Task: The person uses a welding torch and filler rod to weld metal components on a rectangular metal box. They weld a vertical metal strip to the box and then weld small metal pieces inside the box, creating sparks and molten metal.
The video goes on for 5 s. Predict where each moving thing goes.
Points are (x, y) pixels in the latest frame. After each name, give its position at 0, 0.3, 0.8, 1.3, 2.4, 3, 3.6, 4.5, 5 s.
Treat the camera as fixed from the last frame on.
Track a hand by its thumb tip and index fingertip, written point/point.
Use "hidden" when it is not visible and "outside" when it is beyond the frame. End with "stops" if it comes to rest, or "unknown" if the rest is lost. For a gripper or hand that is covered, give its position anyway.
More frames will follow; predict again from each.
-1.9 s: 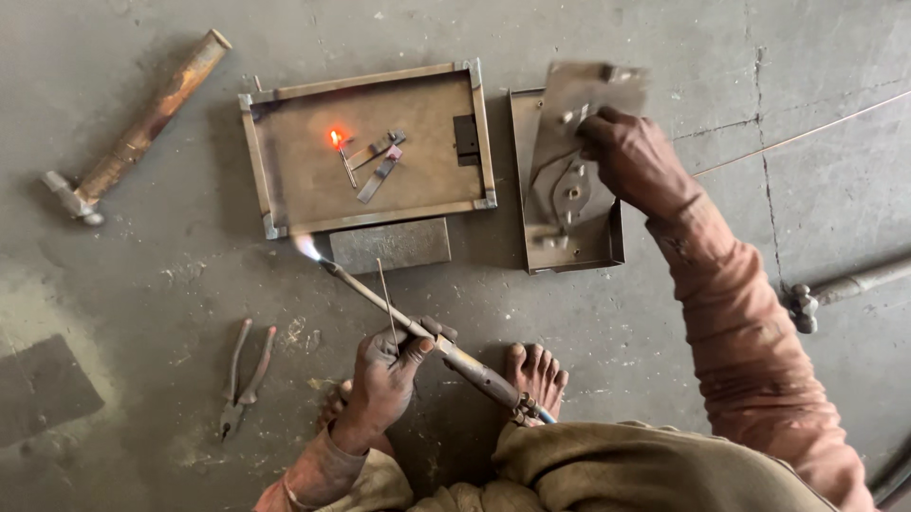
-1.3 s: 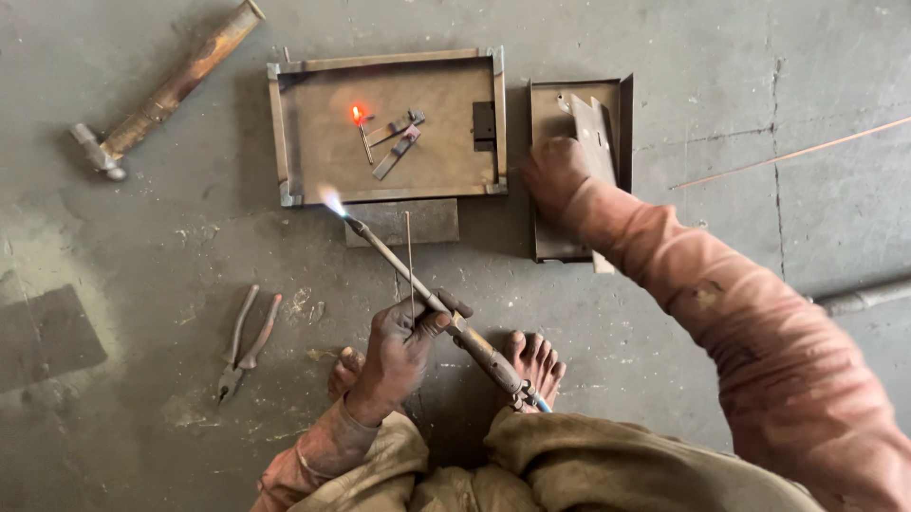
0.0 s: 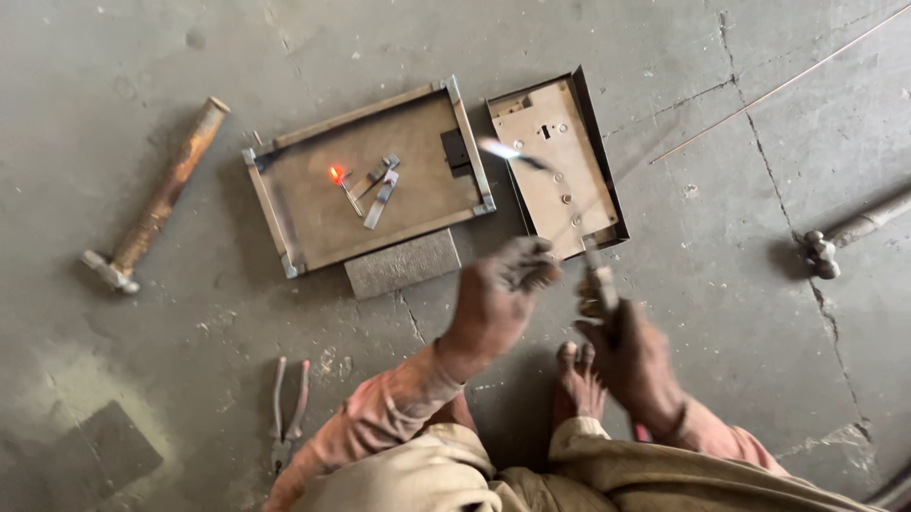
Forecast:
gas welding torch with curved neck: (601, 277) (650, 262) (622, 263) (619, 263) (613, 269) (615, 271) (619, 276) (611, 278) (611, 280)
thin copper filler rod: (576, 220) (350, 104) (376, 173) (394, 170) (406, 164) (405, 165) (394, 160) (408, 160) (408, 164)
left hand: (557, 264)/(554, 247) (463, 172)/(469, 164) (486, 151)/(468, 151) (496, 148)/(481, 152) (507, 150)/(490, 152) stops
right hand: (580, 326)/(603, 315) (642, 311)/(655, 310) (620, 303)/(645, 307) (619, 302)/(639, 303) (611, 308)/(633, 310) (610, 311)/(633, 312) (615, 314)/(634, 314) (607, 316)/(629, 318) (609, 318)/(627, 319)

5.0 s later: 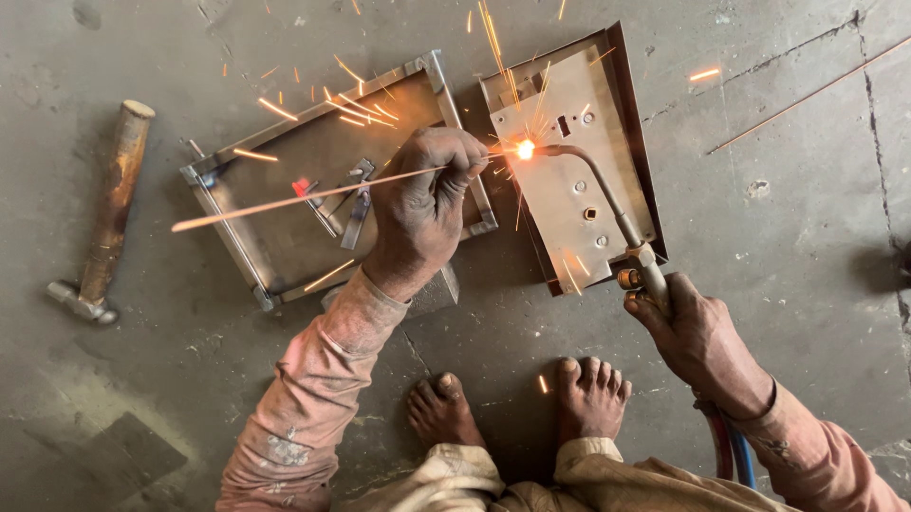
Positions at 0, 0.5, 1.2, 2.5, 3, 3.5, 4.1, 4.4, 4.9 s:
gas welding torch with curved neck: (642, 256) (655, 258) (641, 259) (665, 257) (665, 258) (663, 256) (662, 258) (663, 257) (668, 263)
thin copper filler rod: (349, 188) (326, 195) (354, 175) (415, 151) (427, 152) (431, 153) (460, 181) (464, 181) (443, 185)
left hand: (481, 155)/(459, 163) (475, 152)/(452, 160) (483, 154)/(462, 161) (528, 134)/(511, 132) (539, 138)/(519, 135) (537, 133)/(519, 133) (557, 144)/(530, 148) (559, 150)/(534, 148) (551, 148)/(520, 151)
right hand: (634, 303)/(658, 301) (640, 304)/(667, 307) (632, 306)/(657, 305) (646, 302)/(676, 305) (644, 301)/(674, 312) stops

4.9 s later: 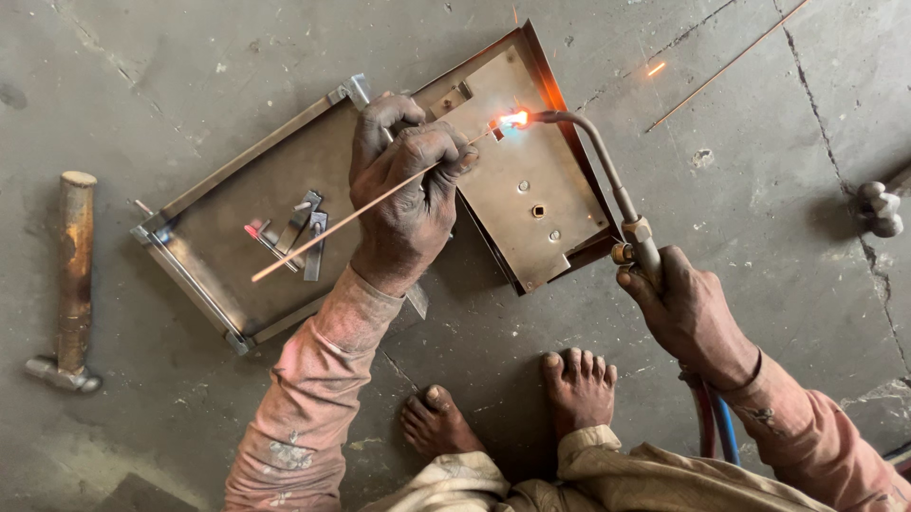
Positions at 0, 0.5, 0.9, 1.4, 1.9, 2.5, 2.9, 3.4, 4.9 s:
gas welding torch with curved neck: (638, 230) (629, 228) (627, 227) (628, 229) (682, 251) (655, 301) (646, 295) stops
thin copper filler rod: (382, 201) (384, 186) (392, 185) (391, 189) (330, 272) (409, 301) (434, 301) (442, 295) (470, 297)
left hand: (483, 143)/(450, 153) (485, 146)/(452, 150) (490, 146)/(458, 149) (486, 142)/(456, 147) (463, 168)/(433, 187) (483, 264)/(463, 275) (502, 261)/(482, 273) (504, 258)/(489, 266) (526, 259)/(508, 266)
right hand: (625, 279)/(651, 280) (619, 274)/(649, 276) (617, 274)/(647, 275) (617, 275)/(644, 277) (660, 298)/(685, 299) (645, 348)/(666, 340) (636, 341)/(664, 343) stops

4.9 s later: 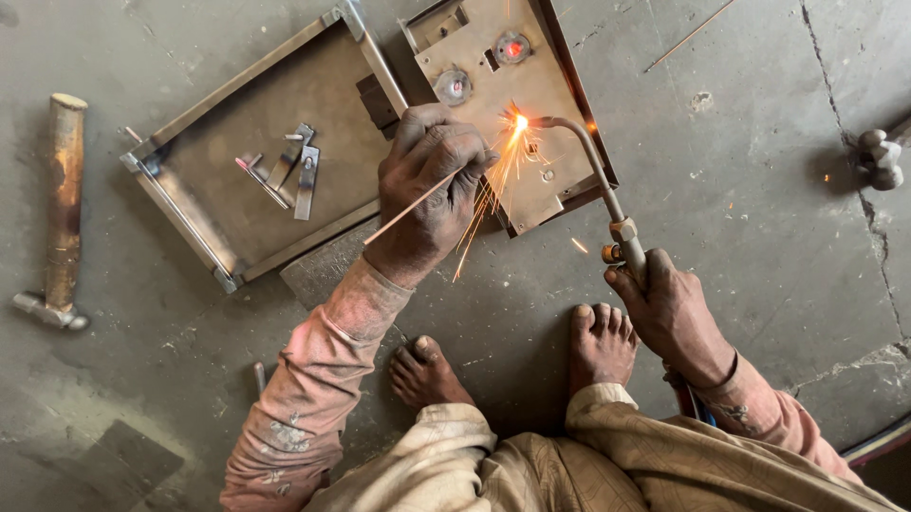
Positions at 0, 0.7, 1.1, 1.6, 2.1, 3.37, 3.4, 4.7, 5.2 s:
gas welding torch with curved neck: (625, 232) (629, 232) (623, 230) (622, 230) (623, 229) (649, 276) stops
thin copper filler rod: (438, 186) (421, 182) (426, 177) (432, 175) (440, 176) (443, 212) (443, 213) (460, 209) (468, 217)
left hand: (497, 150)/(476, 150) (494, 145)/(463, 147) (495, 145)/(469, 144) (496, 144)/(470, 143) (503, 144)/(476, 140) (494, 191)/(475, 194) (494, 191)/(475, 193) (506, 190)/(493, 186) (519, 195)/(496, 186)
right hand: (611, 276)/(643, 281) (615, 275)/(644, 278) (611, 275)/(640, 281) (609, 274)/(643, 282) (609, 275)/(640, 282) (638, 325)/(665, 319) (637, 325)/(665, 319) (634, 325)/(663, 327) (633, 324)/(664, 326)

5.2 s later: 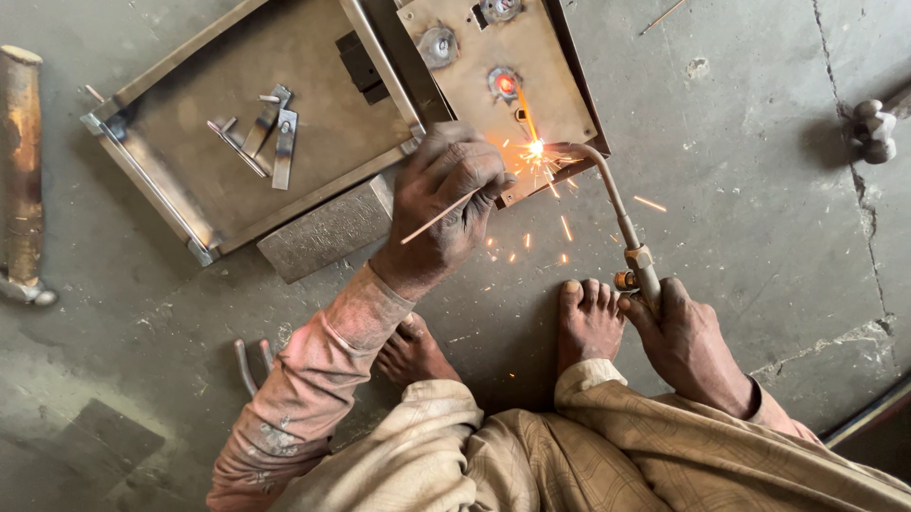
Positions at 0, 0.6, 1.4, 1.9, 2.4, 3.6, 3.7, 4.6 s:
thin copper filler rod: (464, 199) (459, 186) (453, 181) (449, 187) (435, 187) (458, 177) stops
left hand: (518, 176)/(494, 166) (518, 170)/(490, 165) (515, 163)/(484, 159) (515, 167)/(486, 160) (506, 161)/(478, 161) (517, 160)/(492, 153) (518, 163)/(492, 153) (523, 164)/(492, 155)

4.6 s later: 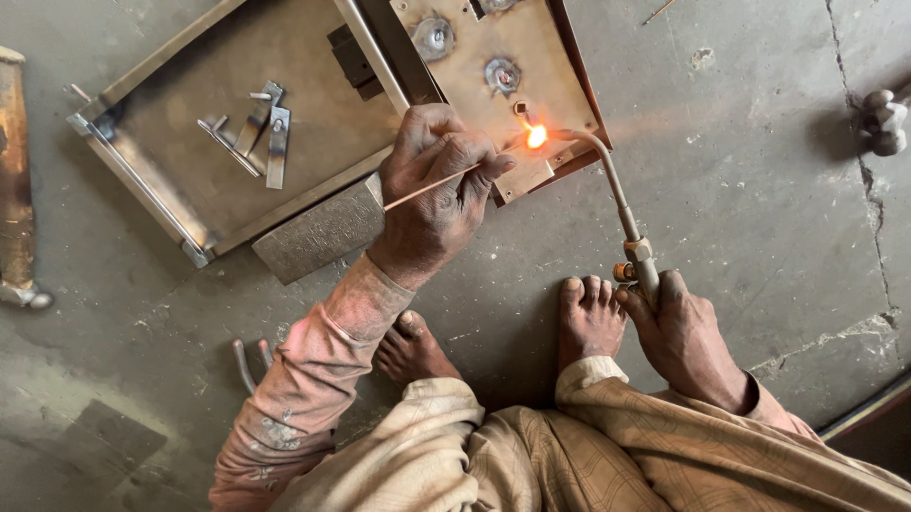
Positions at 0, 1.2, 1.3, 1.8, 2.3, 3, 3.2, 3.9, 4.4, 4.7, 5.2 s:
gas welding torch with curved neck: (639, 250) (639, 244) (638, 244) (635, 243) (632, 243) (768, 238) (773, 242) (758, 240) (755, 222) (769, 211) (731, 260)
thin copper filler rod: (457, 175) (450, 188) (452, 188) (454, 183) (448, 187) (175, 282) (168, 295) (166, 329) (254, 327) (240, 335) (240, 335)
left hand: (521, 161)/(489, 153) (507, 161)/(485, 157) (510, 161)/(489, 156) (505, 156)/(488, 157) (513, 158)/(484, 152) (249, 235)/(236, 237) (244, 247)/(235, 246) (184, 302)/(175, 308) (263, 311)/(256, 297) (294, 297)/(289, 292) (381, 282)/(374, 277)
right hand: (625, 298)/(657, 304) (629, 288)/(624, 283) (629, 290)/(622, 279) (625, 288)/(617, 276) (622, 288)/(619, 281) (721, 279)/(721, 275) (723, 269)/(721, 269) (709, 257)/(732, 243) (710, 241)/(735, 244) (740, 220)/(767, 228) (672, 149)/(663, 139)

